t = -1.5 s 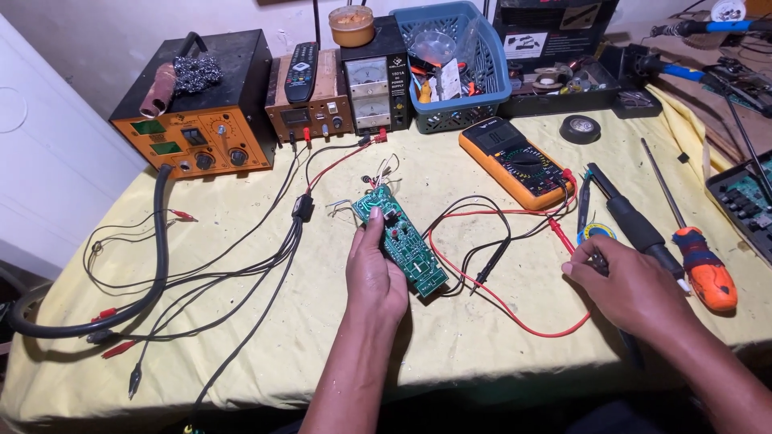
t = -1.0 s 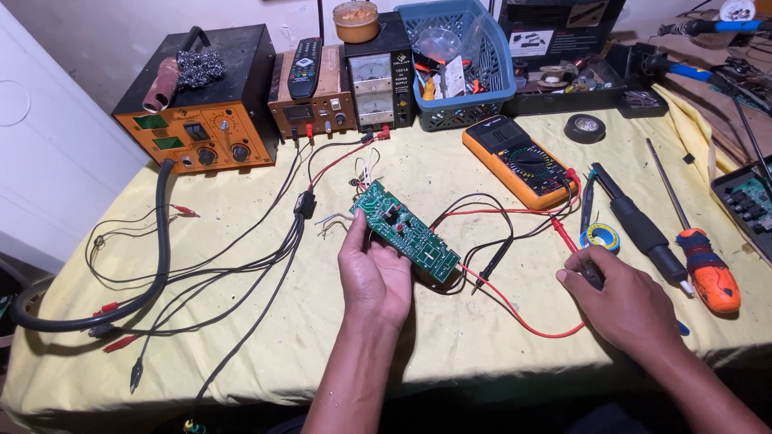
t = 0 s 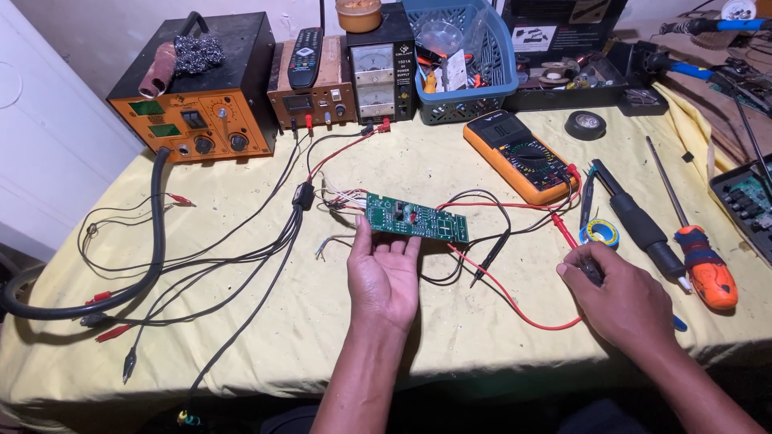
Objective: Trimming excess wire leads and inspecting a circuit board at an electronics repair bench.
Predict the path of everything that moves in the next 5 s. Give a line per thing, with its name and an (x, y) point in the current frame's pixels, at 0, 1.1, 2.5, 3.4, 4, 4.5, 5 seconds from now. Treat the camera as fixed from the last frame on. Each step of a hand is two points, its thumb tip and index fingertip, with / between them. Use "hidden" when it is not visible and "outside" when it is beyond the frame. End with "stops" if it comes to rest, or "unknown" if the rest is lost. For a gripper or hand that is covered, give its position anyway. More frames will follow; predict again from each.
green circuit board with wires: (416, 219) (427, 232) stops
blue-handled wire cutters: (607, 287) (610, 297) (642, 209) (553, 137) (507, 90) (506, 91) (488, 79)
left hand: (360, 218)/(374, 205) (375, 233)/(368, 246) (374, 235)/(380, 243) stops
right hand: (564, 266)/(572, 274) (593, 285)/(580, 216) (643, 194)/(645, 188) (553, 131)/(541, 132) (516, 71)/(495, 89) (501, 83)/(494, 86) (496, 57)/(498, 63)

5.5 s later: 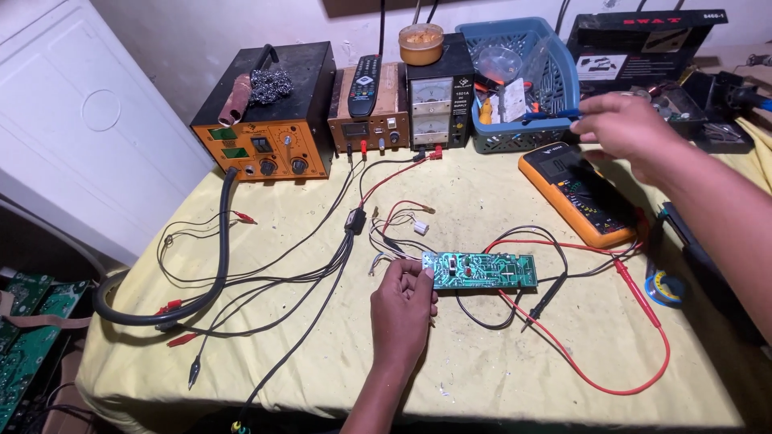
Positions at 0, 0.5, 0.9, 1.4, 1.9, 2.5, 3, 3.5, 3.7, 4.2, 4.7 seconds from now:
green circuit board with wires: (479, 271) (483, 266) (489, 266) (496, 269) (497, 268) (497, 270) (498, 269) (506, 259) (510, 256) (516, 253) (505, 260)
left hand: (428, 270)/(431, 275) (436, 276)/(427, 249) (441, 287)/(429, 256) (452, 286)/(437, 258) (450, 290)/(437, 258) (450, 294)/(437, 258) (447, 281)/(440, 253) (465, 274)/(453, 239) (476, 271)/(466, 237) (480, 260)/(472, 237) (457, 272)/(455, 252)
right hand: (576, 129)/(577, 110) (549, 292)/(547, 251) (543, 313)/(541, 270) (549, 308)/(548, 268) (550, 308)/(549, 266) (551, 310)/(549, 267) (550, 303)/(549, 265) (558, 286)/(554, 267) (560, 281)/(555, 266) (563, 286)/(557, 269) (562, 288)/(554, 267)

